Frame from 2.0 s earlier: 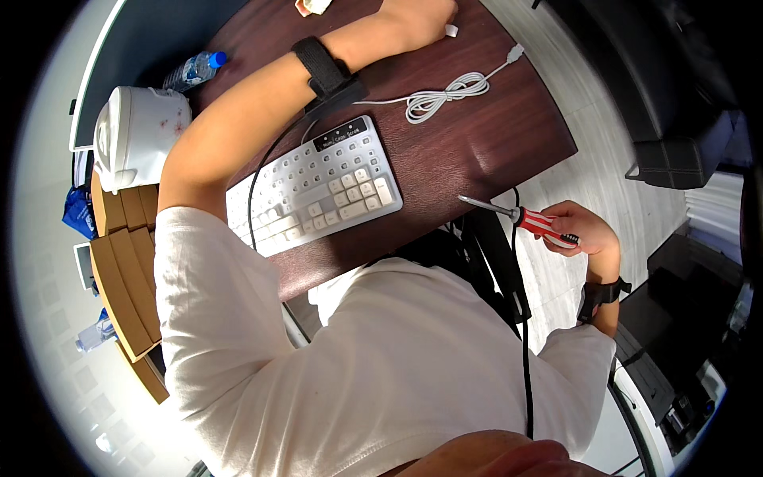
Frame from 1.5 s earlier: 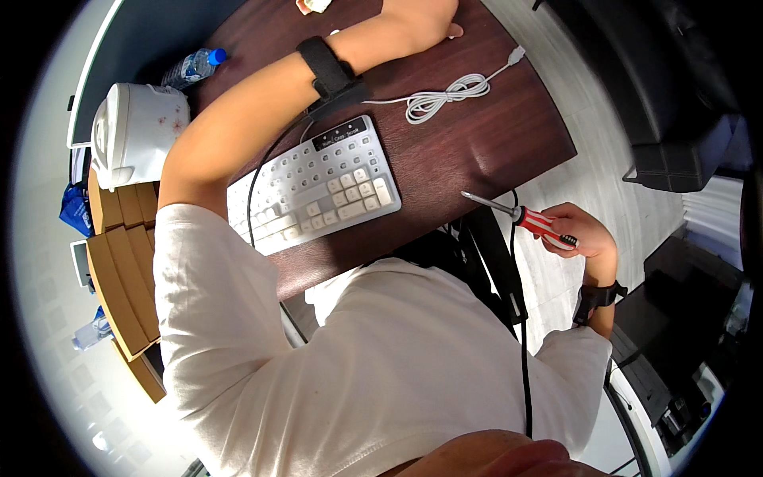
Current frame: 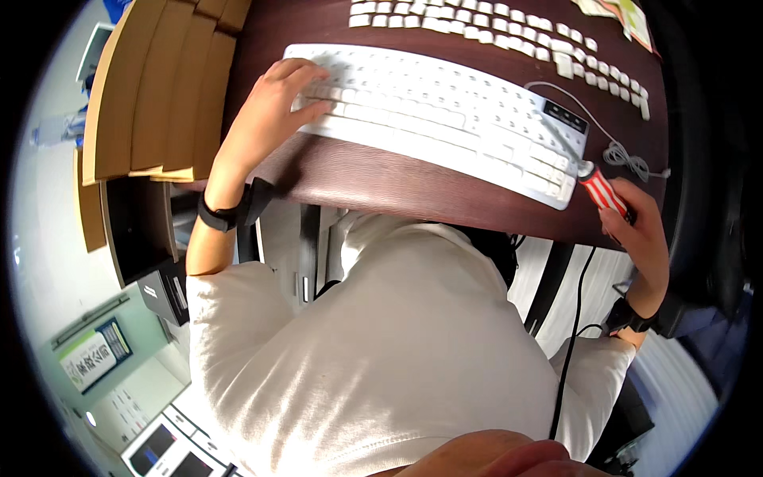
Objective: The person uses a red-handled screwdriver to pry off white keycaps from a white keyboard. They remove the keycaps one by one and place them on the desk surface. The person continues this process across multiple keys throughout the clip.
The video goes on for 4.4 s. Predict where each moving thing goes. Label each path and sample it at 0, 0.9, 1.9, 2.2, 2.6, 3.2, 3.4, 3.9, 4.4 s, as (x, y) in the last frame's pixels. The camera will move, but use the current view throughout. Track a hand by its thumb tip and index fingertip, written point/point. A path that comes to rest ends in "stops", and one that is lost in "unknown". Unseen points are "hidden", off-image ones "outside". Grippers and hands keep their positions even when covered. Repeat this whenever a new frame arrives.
red-handled screwdriver: (595, 184) (359, 77) (615, 276) (596, 278) (560, 264) (518, 298) (555, 336) (568, 179) (386, 120)
left hand: (323, 103)/(324, 73) (300, 115)/(290, 89) (291, 113)/(280, 87) (291, 107)/(278, 89) (284, 101)/(277, 84) (274, 89)/(273, 77) (280, 98)/(277, 85) (304, 115)/(292, 93) (296, 139)/(291, 119)
right hand: (602, 213)/(600, 192) (377, 81)/(392, 71) (609, 277)/(615, 272) (591, 255)/(585, 247) (548, 247)/(545, 242) (512, 315)/(502, 310) (546, 354)/(537, 346) (571, 162)/(568, 114) (392, 130)/(374, 109)

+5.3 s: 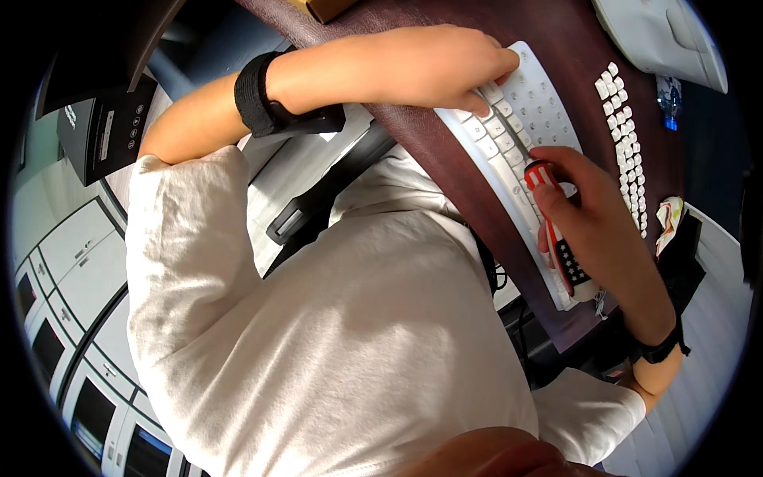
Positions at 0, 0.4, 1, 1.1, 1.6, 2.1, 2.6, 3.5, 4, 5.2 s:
red-handled screwdriver: (540, 179) (538, 175) (527, 190) (525, 191) (519, 190) (507, 182) (517, 193) (564, 259) (561, 257) (552, 194)
wide white keycap: (490, 91) (490, 91) (492, 87) (492, 89) (493, 88) (491, 86) (496, 81) (582, 90) (585, 88) (599, 100)
left hand: (483, 107)/(493, 77) (485, 107)/(492, 77) (496, 98)/(494, 76) (494, 99)/(495, 77) (487, 101)/(495, 76) (485, 98)/(495, 76) (491, 95)/(500, 77) (575, 86)/(583, 77) (578, 88)/(592, 81) (479, 117)/(503, 96)
right hand: (536, 188)/(528, 161) (537, 193)/(535, 154) (524, 200)/(527, 164) (519, 202)/(524, 167) (508, 193)/(524, 165) (493, 182)/(519, 174) (502, 190)/(528, 193) (560, 288)/(566, 244) (558, 286)/(564, 242) (565, 221)/(566, 191)

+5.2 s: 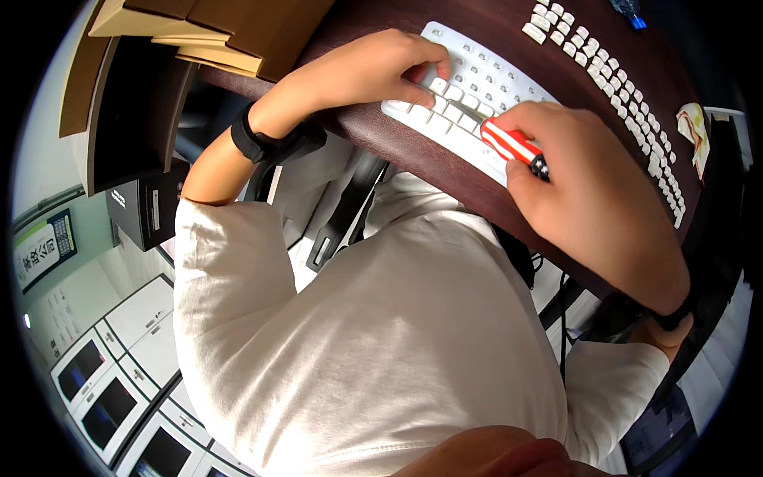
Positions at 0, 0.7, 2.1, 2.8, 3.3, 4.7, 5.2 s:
red-handled screwdriver: (503, 138) (500, 126) (503, 160) (594, 206) (587, 205) (520, 155) (516, 147)
small white keycap: (439, 86) (439, 86) (442, 82) hidden hidden (550, 54) (550, 54)
left hand: (429, 104)/(443, 77) (437, 102)/(445, 75) (440, 91)/(441, 74) (546, 49)/(545, 38) (543, 44)/(544, 30) (444, 103)/(451, 83) (454, 111)/(457, 79)
right hand: (531, 159)/(517, 129) (536, 140)/(519, 110) (514, 190)/(512, 157) (590, 232)/(599, 207) (584, 233)/(594, 209) (540, 173)/(535, 147) (538, 162)/(530, 139)

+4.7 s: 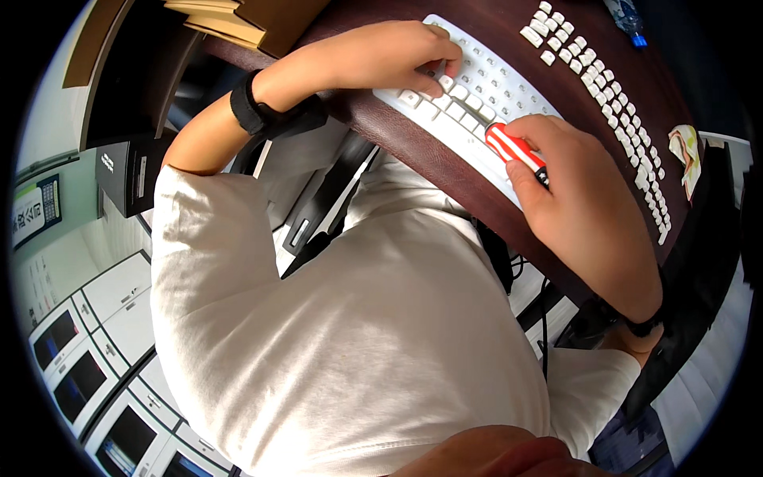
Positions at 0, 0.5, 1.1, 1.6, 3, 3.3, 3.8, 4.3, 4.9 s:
red-handled screwdriver: (505, 143) (502, 135) (503, 125) (500, 164) (607, 235) (606, 233) (610, 241) (608, 242) (557, 178)
small white keycap: (445, 82) (445, 82) (445, 82) (448, 82) (550, 66) (550, 66) (551, 66) (553, 63) (560, 65)
left hand: (436, 93)/(446, 74) (445, 101)/(452, 71) (451, 96)/(455, 72) (450, 88)/(451, 71) (548, 58)/(551, 44) (540, 52)/(544, 43) (548, 63)/(550, 51) (552, 61)/(551, 50) (453, 91)/(470, 72)
right hand: (525, 163)/(521, 137) (524, 151)/(517, 128) (526, 135)/(520, 118) (512, 189)/(511, 157) (606, 260)/(613, 236) (605, 258)/(613, 235) (607, 262)/(616, 241) (604, 264)/(614, 243) (567, 205)/(570, 179)

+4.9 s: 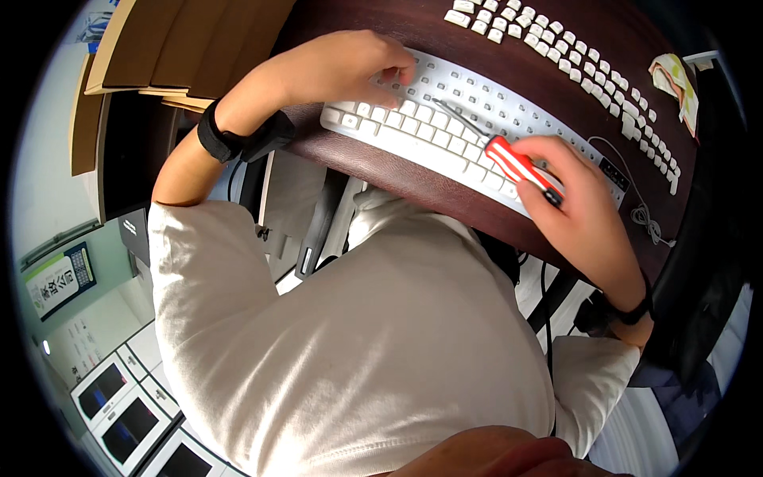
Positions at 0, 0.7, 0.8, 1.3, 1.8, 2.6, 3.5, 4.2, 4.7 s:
red-handled screwdriver: (507, 156) (440, 133) (431, 132) (453, 152) (462, 158) (439, 106) (546, 109) (517, 127) (505, 131)
left hand: (389, 102)/(401, 78) (395, 112)/(399, 88) (396, 111)/(399, 87) (402, 111)/(405, 87) (400, 109)/(402, 86) (409, 118)/(408, 90) (393, 122)/(403, 108) (396, 125)/(401, 102) (402, 122)/(404, 87)
right hand: (527, 182)/(523, 153) (469, 138)/(461, 120) (458, 143)/(451, 125) (475, 172)/(466, 143) (484, 181)/(479, 154) (468, 102)/(465, 92) (586, 125)/(564, 100) (550, 138)/(538, 117) (531, 144)/(526, 124)

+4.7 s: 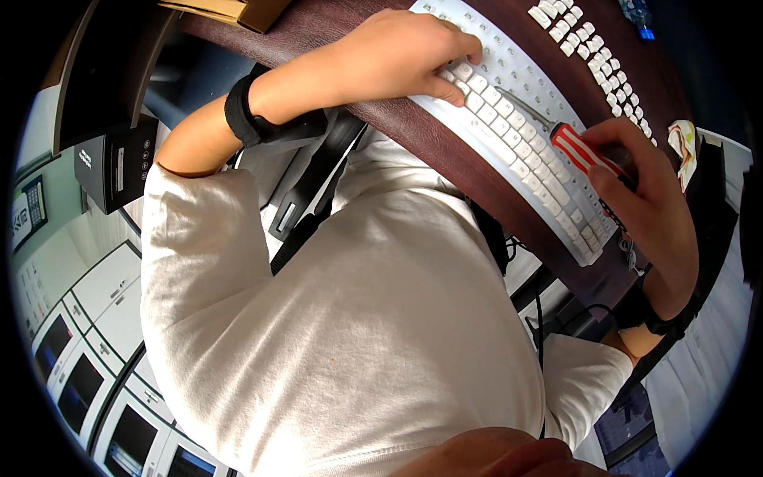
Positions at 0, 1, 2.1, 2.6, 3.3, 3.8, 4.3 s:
red-handled screwdriver: (572, 145) (552, 103) (572, 103) (576, 126) (542, 104) (535, 116) (546, 157)
left hand: (460, 94)/(471, 59) (470, 67)/(489, 47) (471, 77)/(474, 52) (472, 76)/(472, 53) (472, 67)/(476, 48) (478, 70)/(481, 55) (479, 70)/(482, 56)
right hand: (595, 168)/(592, 147) (584, 115)/(581, 101) (596, 107)/(579, 98) (602, 135)/(584, 123) (580, 108)/(579, 111) (560, 121)/(566, 120) (556, 176)/(560, 162)

